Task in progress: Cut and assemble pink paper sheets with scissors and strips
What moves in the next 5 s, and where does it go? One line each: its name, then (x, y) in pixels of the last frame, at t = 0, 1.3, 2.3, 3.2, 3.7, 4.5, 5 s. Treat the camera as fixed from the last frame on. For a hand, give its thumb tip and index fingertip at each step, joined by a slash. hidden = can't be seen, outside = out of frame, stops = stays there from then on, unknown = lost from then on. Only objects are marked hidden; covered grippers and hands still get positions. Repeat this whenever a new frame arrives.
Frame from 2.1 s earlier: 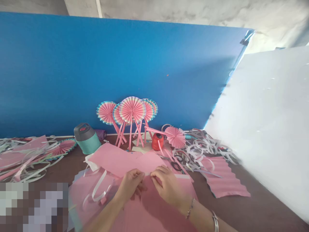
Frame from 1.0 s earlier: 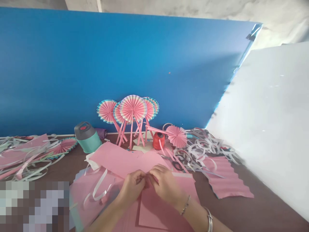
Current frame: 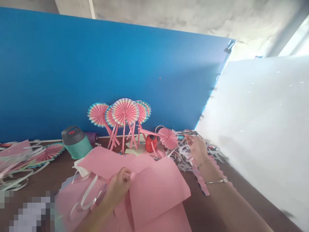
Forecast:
pink paper sheet: hidden (155, 204) (148, 211) stops
right hand: (192, 135)/(192, 137) (196, 163)/(194, 169) (151, 177)/(145, 180) (152, 179)/(147, 180) stops

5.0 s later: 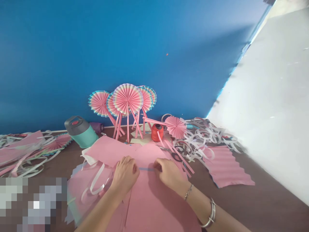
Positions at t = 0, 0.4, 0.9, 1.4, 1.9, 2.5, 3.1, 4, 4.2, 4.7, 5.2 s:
pink paper sheet: (154, 200) (155, 199) (156, 204) (156, 203) (157, 200) (157, 200) (156, 199) (155, 197) (155, 199) (149, 192) (147, 195)
lavender-blue paper strip: (147, 169) (147, 169) (150, 170) (152, 170) (154, 170) (153, 170) (153, 170) (149, 169) (148, 168) (145, 162) (151, 172)
left hand: (133, 168)/(135, 171) (124, 168)/(131, 163) (143, 180)/(149, 180) (138, 188)/(148, 179) (137, 188)/(149, 171) (137, 186)/(149, 171) (137, 186)/(149, 171) (135, 179)/(141, 179) (133, 177)/(140, 173) (131, 172)/(139, 162) (141, 184)/(154, 177)
right hand: (158, 170)/(154, 170) (159, 170)/(155, 170) (158, 169)/(155, 169) (159, 170)/(155, 167) (168, 169)/(161, 164) (168, 170)/(161, 165) (176, 168)/(166, 164) (167, 169)/(162, 167) (166, 169)/(162, 167) (165, 168)/(163, 168) (189, 143)/(185, 139)

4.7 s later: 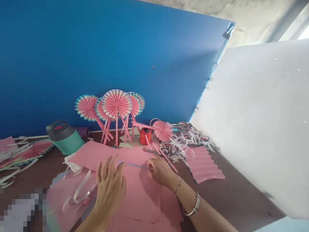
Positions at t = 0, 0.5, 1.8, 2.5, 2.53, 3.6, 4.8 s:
pink paper sheet: (135, 192) (133, 197) (131, 202) stops
lavender-blue paper strip: (133, 165) (139, 175) (132, 177) (121, 180) stops
left hand: (119, 176)/(126, 165) (128, 187)/(141, 179) (121, 184)/(133, 184) (124, 190)/(136, 190) (124, 190)/(137, 190) (128, 190)/(141, 186) (128, 188)/(141, 186)
right hand: (152, 170)/(150, 170) (173, 145)/(170, 142) (170, 141)/(171, 138) (166, 143)/(167, 144) (166, 143)/(167, 144) (149, 164)/(143, 164) (148, 170)/(141, 161)

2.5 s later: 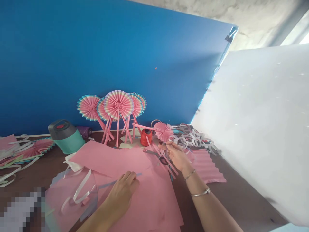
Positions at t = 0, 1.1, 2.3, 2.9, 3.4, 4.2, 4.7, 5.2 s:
lavender-blue paper strip: (121, 181) (117, 182) (119, 181) (119, 181) (118, 181) (120, 180) (122, 180) (134, 169)
left hand: (124, 191)/(137, 191) (128, 191)/(142, 187) (128, 190)/(141, 187) (129, 192)/(140, 191) (130, 193)/(141, 189) (129, 194)/(142, 185) (126, 193)/(140, 184) (127, 177)/(136, 174)
right hand: (167, 145)/(168, 146) (150, 166)/(143, 165) (148, 171)/(142, 162) (148, 171)/(142, 162) (147, 172)/(141, 164) (150, 169)/(146, 165) (148, 164)/(151, 170) (150, 163)/(150, 167)

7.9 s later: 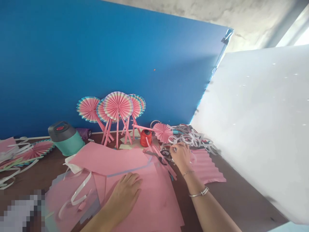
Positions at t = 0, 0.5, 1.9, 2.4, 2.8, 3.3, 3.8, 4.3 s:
pale green paper strip: hidden hidden (135, 169) (135, 172) (129, 170) (127, 175) stops
left hand: (139, 188)/(144, 186) (141, 191)/(147, 186) (130, 166)/(134, 164) (129, 168)/(129, 173) (116, 168)/(117, 172) (109, 177)/(112, 180) stops
right hand: (173, 147)/(170, 149) (172, 152)/(170, 152) (145, 172)/(138, 163) (144, 172)/(137, 164) (144, 168)/(140, 170) (141, 169)/(137, 170) stops

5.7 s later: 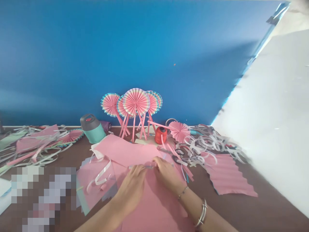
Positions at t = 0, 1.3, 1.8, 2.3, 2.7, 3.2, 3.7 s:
lavender-blue paper strip: (148, 168) (151, 170) (142, 172) stops
pale green paper strip: (148, 167) (151, 169) (142, 171) stops
dark-handled scissors: (173, 156) (173, 156) (173, 156) (173, 156) (175, 155) (170, 162) (170, 162)
left hand: (138, 179)/(149, 172) (142, 177)/(147, 176) (154, 182)/(160, 179) (154, 183)/(159, 177) (154, 184)/(158, 178) (154, 184)/(159, 179) (153, 185)/(158, 181)
right hand: (159, 168)/(153, 164) (179, 149)/(176, 148) (199, 167)/(198, 171) (195, 156)/(195, 161) (187, 151)/(181, 150) (194, 154)/(191, 156) (193, 156)/(188, 155)

